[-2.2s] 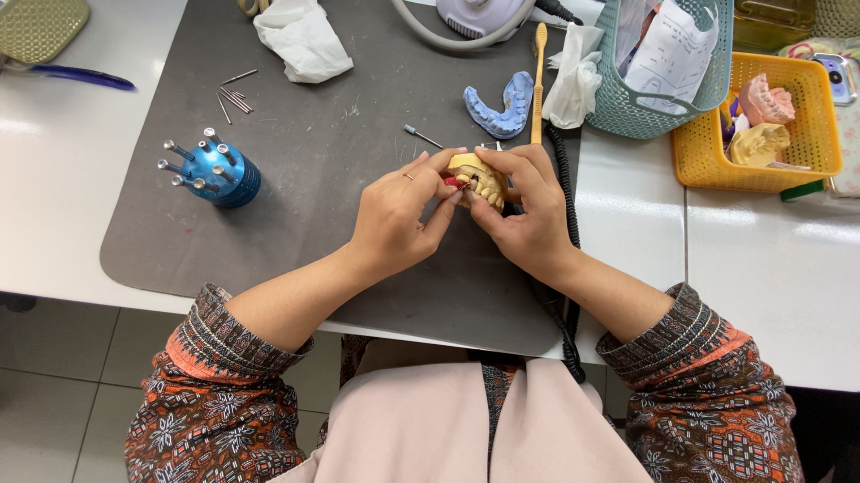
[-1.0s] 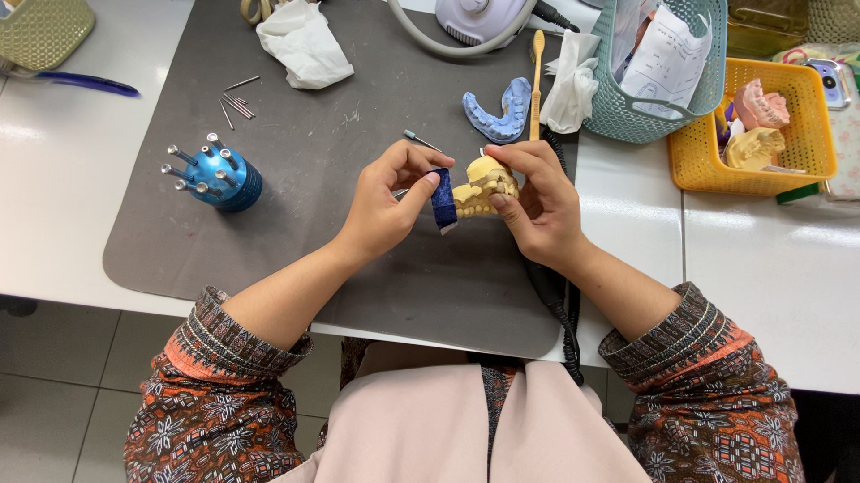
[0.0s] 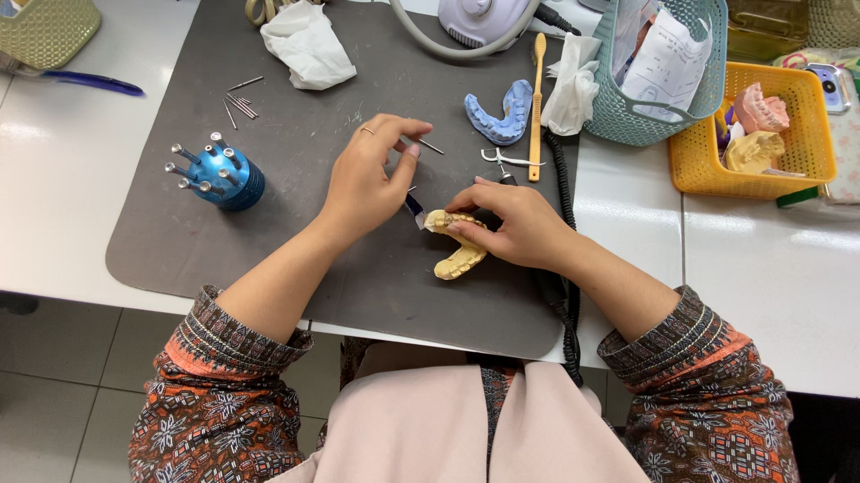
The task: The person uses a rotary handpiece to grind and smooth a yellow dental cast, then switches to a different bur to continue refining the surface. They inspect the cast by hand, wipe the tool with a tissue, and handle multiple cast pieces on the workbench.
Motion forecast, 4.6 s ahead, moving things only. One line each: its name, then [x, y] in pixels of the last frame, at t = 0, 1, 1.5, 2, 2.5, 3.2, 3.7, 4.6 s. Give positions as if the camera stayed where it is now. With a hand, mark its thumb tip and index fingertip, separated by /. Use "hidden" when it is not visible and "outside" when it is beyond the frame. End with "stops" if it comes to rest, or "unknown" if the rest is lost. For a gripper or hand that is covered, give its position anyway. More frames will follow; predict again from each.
yellow dental cast: [461, 241] [470, 241] [477, 221] stops
white floss pick: [511, 160] [511, 152] [477, 214] [475, 218] [484, 207] [470, 223] [470, 223] [522, 159]
left hand: [412, 153]/[424, 133] [443, 242]/[440, 215] [455, 240]/[435, 224] [458, 239]/[439, 222] [460, 239]/[442, 219] [460, 238]/[441, 220] [460, 237]/[441, 220] [454, 234]/[440, 212]
right hand: [452, 230]/[449, 211] [524, 174]/[530, 172] [485, 242]/[492, 239] [483, 246]/[492, 245] [494, 233]/[503, 237] [481, 248]/[492, 252] [481, 247]/[490, 252] [535, 186]/[543, 193]

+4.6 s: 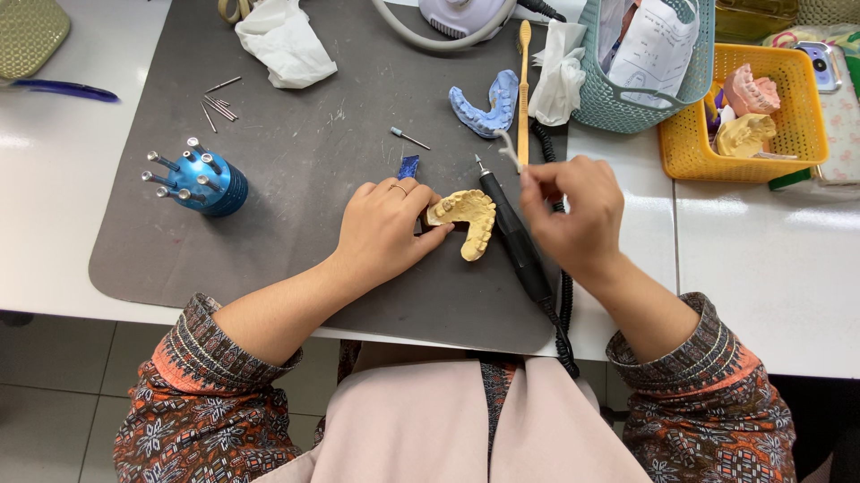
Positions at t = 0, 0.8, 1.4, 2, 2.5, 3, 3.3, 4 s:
white floss pick: [511, 152] [527, 142] stops
black rotary handpiece: [516, 239] [516, 239] [516, 239] [517, 245] [522, 233] [551, 217] [564, 218] [719, 187]
small dental crown: [449, 205] [445, 207] [442, 197] [444, 198] [438, 189] [433, 184] [439, 192] [444, 207]
left hand: [446, 230]/[430, 208] [447, 211]/[433, 209] [433, 192]/[447, 186] [431, 195]/[451, 187] [428, 194]/[433, 178] [422, 188]/[429, 175] [429, 193]/[436, 175] [436, 211]/[442, 195]
right hand: [526, 178]/[534, 185] [500, 195]/[503, 183] [492, 203]/[495, 190] [493, 209]/[501, 189] [513, 229]/[486, 187] [560, 214]/[528, 150] [551, 222]/[563, 189] [708, 167]/[695, 138]

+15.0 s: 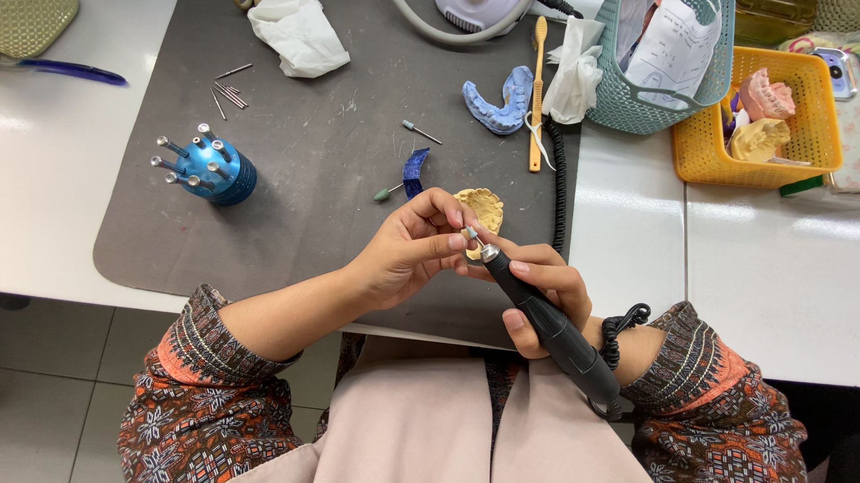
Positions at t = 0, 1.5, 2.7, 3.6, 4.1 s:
right hand: [508, 306]/[514, 264] [511, 301]/[531, 257] [515, 295]/[523, 257] stops

